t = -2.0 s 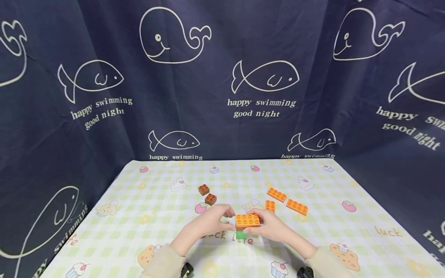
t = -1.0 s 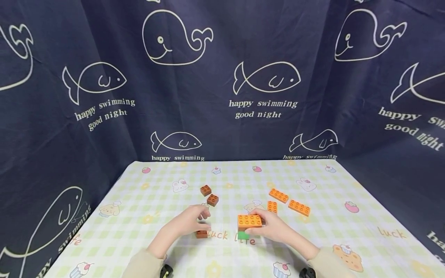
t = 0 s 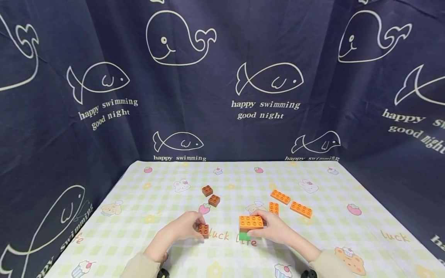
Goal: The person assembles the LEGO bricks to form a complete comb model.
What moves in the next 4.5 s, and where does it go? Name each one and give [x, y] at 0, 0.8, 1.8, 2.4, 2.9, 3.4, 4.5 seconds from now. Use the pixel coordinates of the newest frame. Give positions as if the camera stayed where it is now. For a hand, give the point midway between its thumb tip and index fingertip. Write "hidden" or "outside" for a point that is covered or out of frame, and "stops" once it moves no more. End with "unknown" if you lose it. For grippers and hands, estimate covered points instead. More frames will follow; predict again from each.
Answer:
brown square brick: [204, 230] [205, 229] [214, 220] [221, 217] [227, 213] [234, 210] [243, 213]
left hand: [208, 235] [209, 233] [220, 223] [225, 220] [232, 215] [239, 214] [248, 217]

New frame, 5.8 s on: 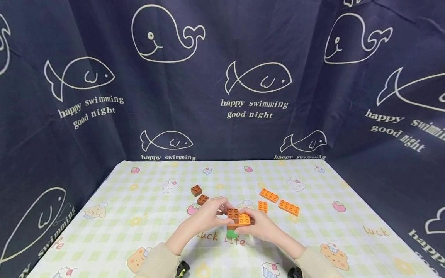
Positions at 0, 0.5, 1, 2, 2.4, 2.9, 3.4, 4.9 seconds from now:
right hand: [238, 224] [238, 223] [238, 223] [241, 222] [244, 222] [251, 209] [256, 201] [261, 207]

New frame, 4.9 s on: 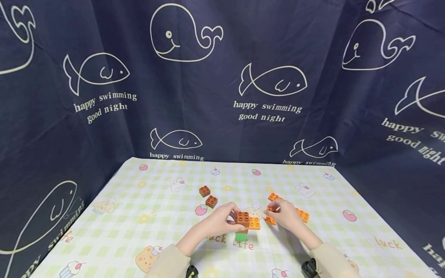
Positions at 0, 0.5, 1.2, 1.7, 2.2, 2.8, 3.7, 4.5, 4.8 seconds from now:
flat orange 2x4 brick: [271, 216] [272, 214] [271, 213] [271, 213] [271, 213] [271, 214] [274, 206] [270, 203] [266, 203]
right hand: [271, 211] [272, 217] [276, 215] [274, 214] [274, 215] [273, 216] [276, 206] [270, 201] [267, 203]

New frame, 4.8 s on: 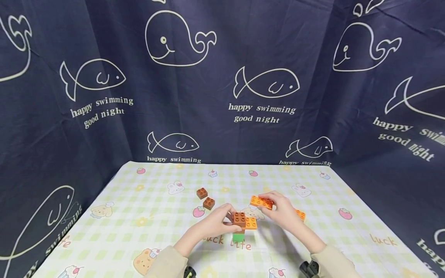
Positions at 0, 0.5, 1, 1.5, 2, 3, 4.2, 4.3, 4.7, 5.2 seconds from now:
flat orange 2x4 brick: [261, 202] [255, 205] [251, 208] [248, 213] [246, 215] stops
right hand: [263, 203] [256, 206] [251, 208] [247, 213] [246, 215] stops

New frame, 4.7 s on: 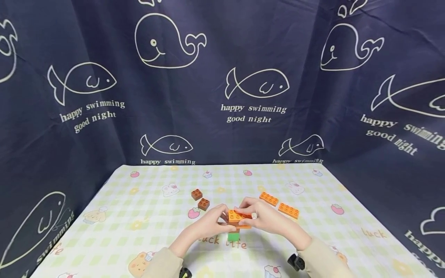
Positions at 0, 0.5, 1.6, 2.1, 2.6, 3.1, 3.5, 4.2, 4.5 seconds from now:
left hand: [237, 225] [236, 225] [237, 225] [237, 225] [237, 226] [238, 224] [237, 223] [218, 206] [215, 203]

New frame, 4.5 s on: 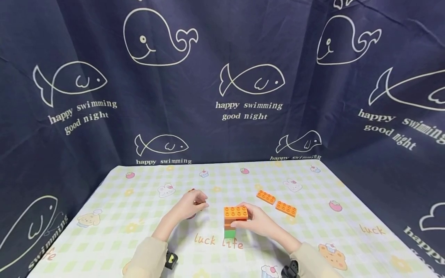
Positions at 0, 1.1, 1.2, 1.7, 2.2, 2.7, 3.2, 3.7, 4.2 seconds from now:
brown square brick: hidden [200, 204] [200, 204] [200, 206] [200, 205] [200, 206] [203, 204] [203, 202] [209, 199]

